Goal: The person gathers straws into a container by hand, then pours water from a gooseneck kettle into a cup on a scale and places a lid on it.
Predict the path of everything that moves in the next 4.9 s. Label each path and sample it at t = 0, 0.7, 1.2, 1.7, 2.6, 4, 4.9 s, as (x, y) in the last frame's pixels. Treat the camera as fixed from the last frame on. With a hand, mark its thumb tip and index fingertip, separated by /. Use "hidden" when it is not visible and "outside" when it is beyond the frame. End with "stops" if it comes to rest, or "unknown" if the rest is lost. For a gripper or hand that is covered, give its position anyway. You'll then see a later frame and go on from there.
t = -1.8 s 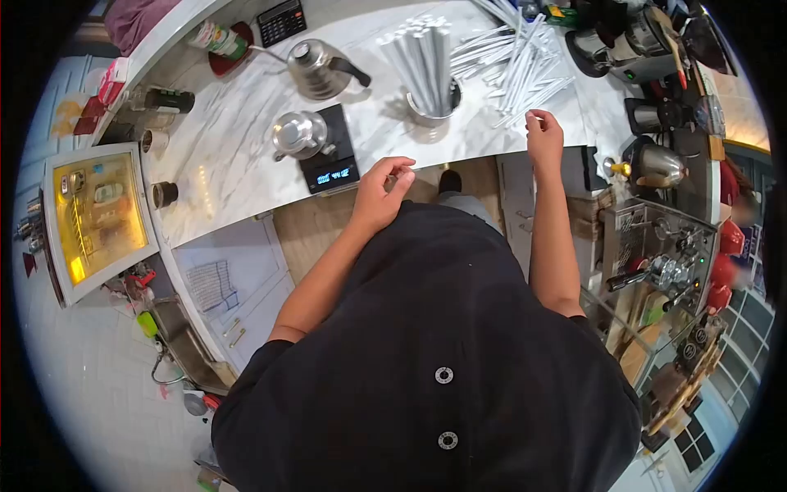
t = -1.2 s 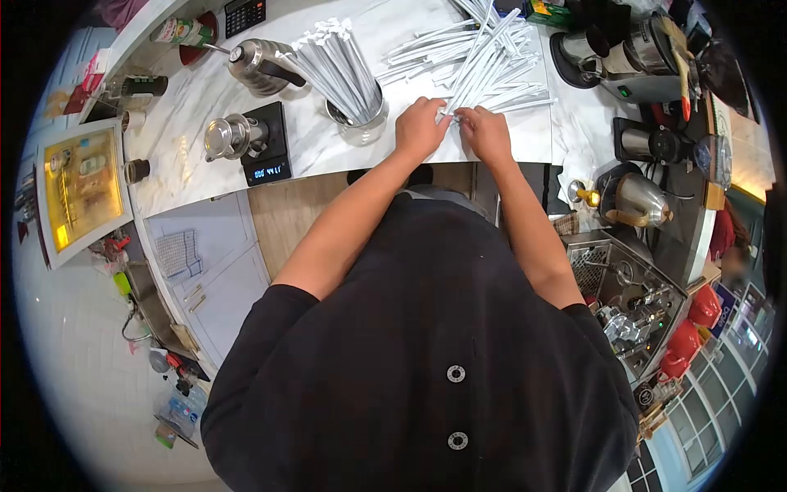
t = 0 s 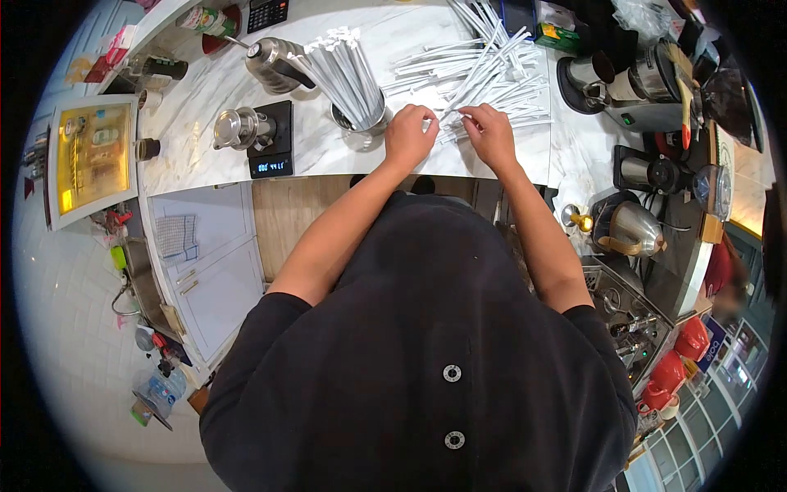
white wrapped straw: (467, 90) (420, 109) (282, 126) (278, 106) (330, 87) hidden hidden
white wrapped straw: hidden (474, 108) (458, 73) (365, 88) (364, 78) hidden hidden
white wrapped straw: hidden hidden hidden hidden hidden (465, 128) (374, 135)
white wrapped straw: hidden hidden hidden hidden hidden (506, 120) (469, 93)
left hand: (435, 123)/(431, 119) (390, 127)/(383, 113) (242, 141)/(195, 135) (272, 89)/(250, 65) (334, 82)/(324, 78) (428, 140)/(425, 136) (337, 147)/(324, 146)
right hand: (463, 123)/(459, 115) (464, 113)/(462, 103) (483, 64)/(493, 49) (377, 66)/(385, 50) (351, 71)/(365, 49) (472, 137)/(470, 130) (456, 98)/(457, 89)

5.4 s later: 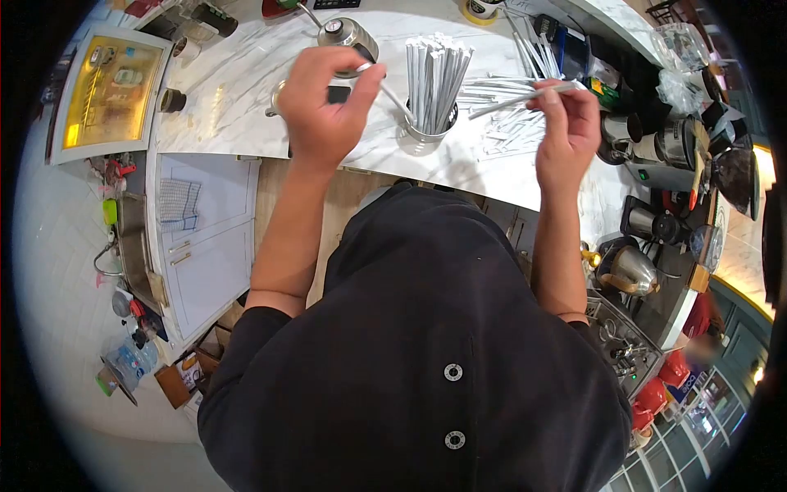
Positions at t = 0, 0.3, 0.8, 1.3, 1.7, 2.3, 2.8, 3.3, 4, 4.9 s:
white wrapped straw: (390, 95) (416, 98) hidden hidden hidden hidden hidden hidden hidden hidden
white wrapped straw: (519, 101) (459, 103) hidden hidden hidden hidden hidden hidden hidden hidden
white wrapped straw: hidden hidden hidden hidden (524, 144) (512, 134) (449, 101) (393, 86) hidden hidden
white wrapped straw: hidden hidden hidden hidden hidden (539, 137) (515, 120) (486, 83) hidden hidden
left hand: (380, 70)/(362, 68) (422, 76)/(407, 70) (438, 96)/(404, 67) (498, 157)/(496, 146) (496, 155)/(491, 148) (496, 144)/(491, 135) (428, 106)/(417, 98) (385, 68)/(381, 57) (462, 139)/(463, 112) (505, 132)/(497, 128)
right hand: (547, 93)/(554, 88) (468, 85)/(475, 80) (500, 107)/(506, 101) (516, 166)/(514, 156) (519, 161)/(518, 152) (526, 161)/(526, 153) (522, 140)/(525, 123) (473, 89)/(478, 82) (523, 127)/(528, 121) (534, 149)/(533, 141)

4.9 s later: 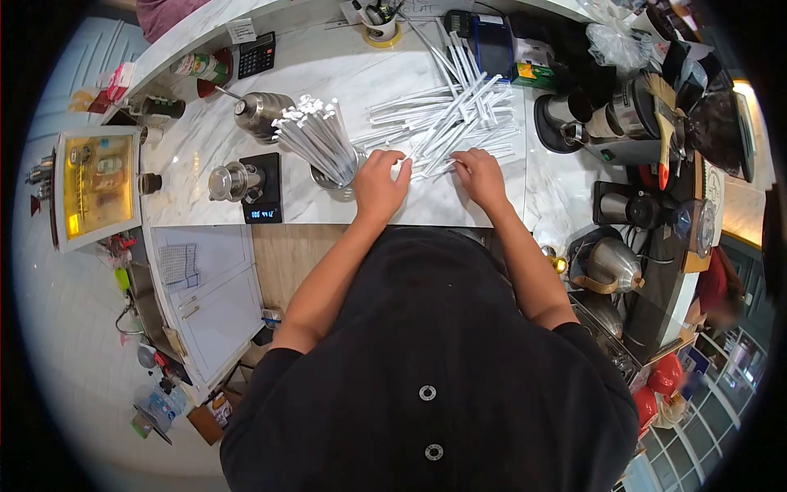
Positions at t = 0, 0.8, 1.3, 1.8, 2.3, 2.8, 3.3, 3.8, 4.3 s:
white wrapped straw: (437, 123) (249, 222) (292, 160) hidden hidden hidden hidden hidden hidden
white wrapped straw: (472, 157) (371, 138) (336, 148) hidden hidden hidden hidden hidden hidden
white wrapped straw: hidden hidden hidden hidden (450, 120) (425, 123) (371, 190) (233, 224) (285, 169)
white wrapped straw: hidden hidden hidden hidden hidden (471, 145) (438, 136) (337, 163) (328, 154)
left hand: (409, 165)/(401, 161) (225, 228)/(217, 229) (290, 149)/(280, 147) (316, 187)/(288, 178) (418, 161)/(413, 153) (402, 169)/(397, 166) (328, 217)/(323, 219) (201, 231)/(200, 235) (278, 152)/(272, 155)
right hand: (457, 167)/(454, 159) (368, 142)/(372, 135) (333, 147)/(342, 142) (413, 139)/(421, 134) (439, 169)/(436, 163) (440, 166)/(438, 165) (423, 143)/(423, 135) (342, 150)/(346, 134) (327, 142)/(334, 134)

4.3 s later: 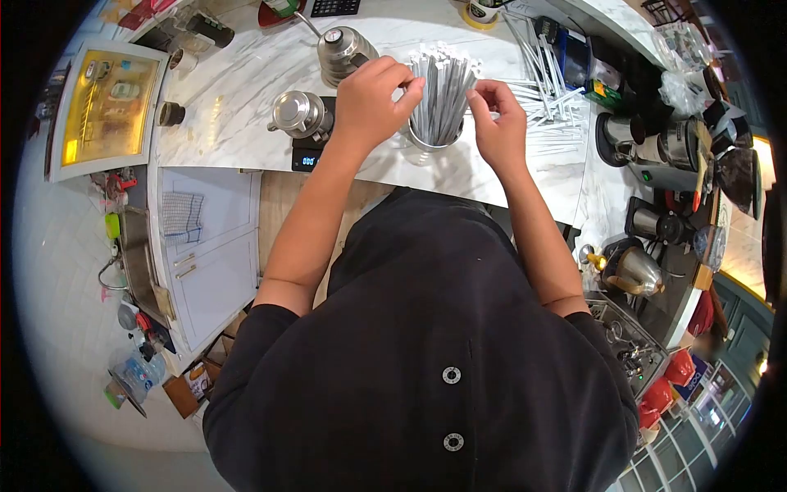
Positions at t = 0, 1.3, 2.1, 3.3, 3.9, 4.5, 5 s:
white wrapped straw: hidden hidden (522, 153) (444, 152) (415, 104) hidden hidden
white wrapped straw: hidden hidden (555, 151) (542, 124) (458, 103) hidden hidden
left hand: (419, 83)/(407, 85) (446, 111)/(374, 68) (498, 169)/(498, 155) (429, 145)/(413, 143) (421, 81)/(409, 76) (425, 112)/(398, 81) (500, 171)/(506, 154)
right hand: (470, 92)/(474, 88) (499, 117)/(501, 116) (528, 164)/(526, 159) (540, 117)/(544, 113) (458, 99)/(465, 85) (477, 119)/(487, 109) (522, 150)/(517, 140)

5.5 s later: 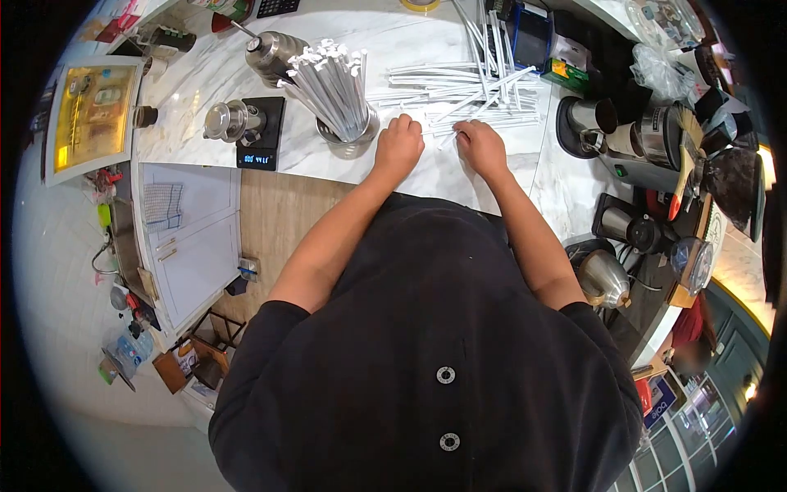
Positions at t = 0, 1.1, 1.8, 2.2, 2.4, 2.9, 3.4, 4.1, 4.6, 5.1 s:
metal cup holding wrapped straws: (348, 130) (348, 130) (348, 130) (348, 130) (348, 130) (343, 131) (345, 149) (309, 208) (228, 228) (194, 191)
white wrapped straw: (445, 125) (247, 158) (280, 117) (306, 102) hidden hidden hidden hidden hidden hidden
white wrapped straw: (494, 124) (443, 97) (336, 110) (348, 98) hidden hidden hidden hidden hidden hidden
left hand: (420, 138)/(416, 132) (211, 173)/(202, 174) (277, 96)/(266, 92) (312, 79)/(300, 73) (301, 96)/(277, 73) (324, 126)/(320, 110) (316, 152)/(314, 130) (284, 221)/(281, 195) (207, 238)/(209, 220) (173, 200)/(178, 185)
right hand: (461, 136)/(456, 129) (459, 92)/(467, 82) (335, 111)/(343, 104) (341, 104)/(351, 98) (343, 118)/(356, 106) (359, 129)/(372, 112) (357, 152)/(371, 139) (318, 213)/(326, 197) (223, 233)/(234, 218) (188, 197)/(199, 183)

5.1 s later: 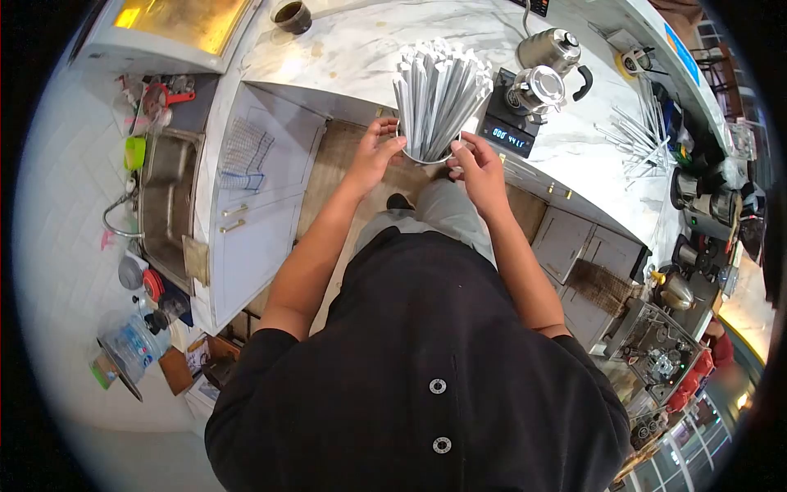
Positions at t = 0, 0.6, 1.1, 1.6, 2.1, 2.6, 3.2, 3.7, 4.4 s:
metal cup holding wrapped straws: (428, 140) (427, 73) (425, 66) stops
black digital scale: (514, 119) (514, 119) (514, 119) (514, 119) (509, 125) (508, 122) (498, 119) (487, 114) (481, 114)
cup with lidded steel coffee filter: (536, 92) (536, 92) (536, 92) (536, 92) (536, 92) (536, 93) (524, 88) (510, 81) (502, 83)
left hand: (403, 137)/(398, 120) (405, 60)/(404, 55) (405, 54)/(405, 49) (392, 63)/(391, 61) (463, 107)/(464, 100) (482, 110)/(484, 106) (473, 110)/(472, 105) (463, 107)/(459, 102) (428, 105)/(409, 93)
right hand: (453, 144)/(455, 134) (449, 73)/(456, 69) (450, 65)/(456, 63) (475, 99)/(470, 99) (542, 129)/(538, 125) (540, 130)/(536, 122) (530, 123)/(527, 120) (518, 117)/(516, 114) (517, 106)/(514, 104)

